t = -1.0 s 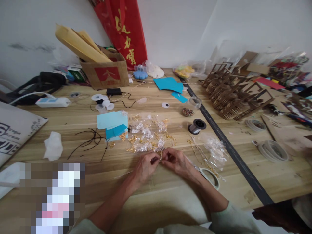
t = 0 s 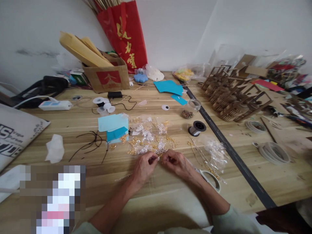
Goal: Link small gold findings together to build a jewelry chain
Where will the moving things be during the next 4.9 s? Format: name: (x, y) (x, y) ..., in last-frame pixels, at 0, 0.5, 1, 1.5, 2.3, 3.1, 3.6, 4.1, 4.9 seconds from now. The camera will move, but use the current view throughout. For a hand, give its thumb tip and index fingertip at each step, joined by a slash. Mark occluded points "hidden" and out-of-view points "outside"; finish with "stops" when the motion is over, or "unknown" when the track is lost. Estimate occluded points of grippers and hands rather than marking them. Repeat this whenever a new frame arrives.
left hand: (157, 159)/(159, 161) (158, 159)/(159, 158) (160, 159)/(159, 156) (161, 158)/(159, 156) (161, 157)/(159, 156) (161, 157)/(159, 156) (159, 156)/(155, 155) (161, 158)/(160, 157) (161, 158)/(158, 160)
right hand: (164, 162)/(165, 164) (164, 161)/(165, 162) (163, 160)/(165, 163) (163, 160)/(164, 163) (163, 163)/(163, 167) (161, 167)/(163, 169) (162, 168)/(162, 171) (163, 162)/(162, 166) (162, 163)/(160, 167)

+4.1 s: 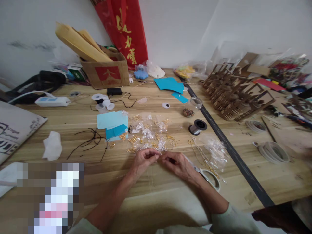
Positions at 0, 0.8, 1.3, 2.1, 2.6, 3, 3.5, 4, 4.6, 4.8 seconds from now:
right hand: (164, 161)/(162, 164) (162, 162)/(160, 165) (162, 162)/(162, 165) (164, 162)/(163, 165) (170, 159)/(166, 161) (172, 164)/(162, 163) (171, 163)/(165, 163) (171, 160)/(170, 164) (167, 159)/(165, 162) (167, 160)/(163, 163)

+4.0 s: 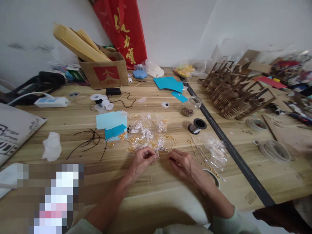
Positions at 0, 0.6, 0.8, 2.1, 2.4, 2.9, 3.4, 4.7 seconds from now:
left hand: (159, 156)/(155, 158) (159, 157)/(156, 158) (159, 156)/(155, 158) (158, 156)/(155, 158) (159, 156)/(155, 158) (158, 156)/(157, 151) stops
right hand: (170, 160)/(169, 164) (166, 159)/(164, 162) (166, 160)/(162, 162) (158, 157)/(157, 160) (159, 157)/(157, 160) (164, 151)/(165, 155) (163, 158)/(163, 160) (160, 161)/(161, 165)

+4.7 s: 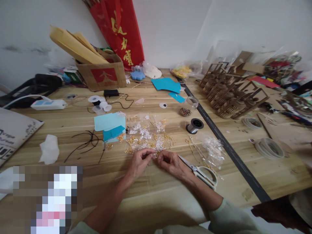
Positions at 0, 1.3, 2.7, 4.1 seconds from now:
right hand: (158, 162)/(160, 165) (159, 157)/(159, 159) (159, 158)/(158, 159) (161, 157)/(160, 160)

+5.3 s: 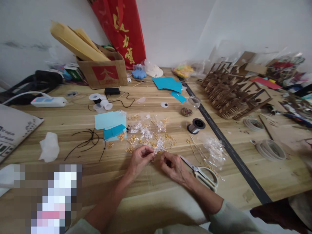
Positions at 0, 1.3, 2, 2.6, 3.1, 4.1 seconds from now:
right hand: (162, 163)/(162, 166) (162, 163)/(163, 166) (157, 159)/(159, 163) (157, 158)/(156, 161) (160, 157)/(160, 161) (160, 158)/(160, 162)

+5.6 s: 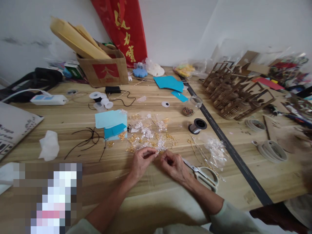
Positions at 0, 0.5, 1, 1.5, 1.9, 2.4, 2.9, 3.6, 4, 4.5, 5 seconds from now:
right hand: (163, 161)/(163, 165) (162, 160)/(162, 164) (160, 161)/(161, 164) (160, 157)/(162, 162) (162, 157)/(163, 160) (164, 156)/(165, 161) (163, 158)/(165, 161) (161, 157)/(162, 162) (160, 157)/(161, 162) (159, 157)/(161, 155) (159, 157)/(160, 156)

